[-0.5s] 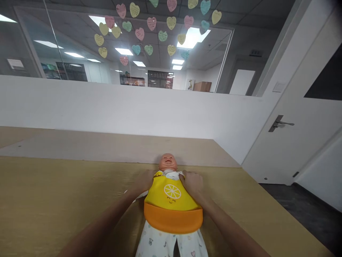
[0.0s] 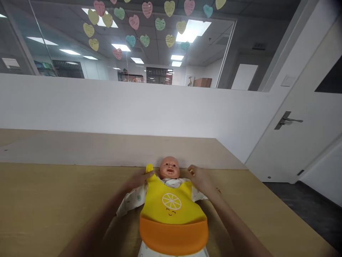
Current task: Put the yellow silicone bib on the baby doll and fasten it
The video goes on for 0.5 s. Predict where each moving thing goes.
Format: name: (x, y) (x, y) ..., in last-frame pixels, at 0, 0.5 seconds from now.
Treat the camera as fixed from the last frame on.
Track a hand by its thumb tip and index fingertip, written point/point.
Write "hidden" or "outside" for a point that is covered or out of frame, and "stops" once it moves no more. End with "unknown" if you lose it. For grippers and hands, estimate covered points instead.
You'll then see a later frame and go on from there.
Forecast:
yellow silicone bib with orange pocket: (172, 214) (166, 210)
right hand: (187, 171)/(187, 173) (186, 153)/(187, 152)

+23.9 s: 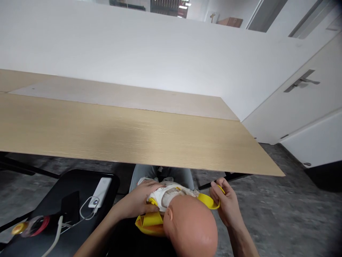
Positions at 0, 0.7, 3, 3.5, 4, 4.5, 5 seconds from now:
baby doll in white pajamas: (185, 218) (182, 215) hidden (183, 98) stops
yellow silicone bib with orange pocket: (151, 223) (150, 222) hidden (170, 146) (171, 145) (178, 127) (176, 135)
left hand: (162, 212)/(170, 188) (160, 201)/(165, 189) unknown
right hand: (212, 183)/(220, 190) (188, 196)/(183, 186) unknown

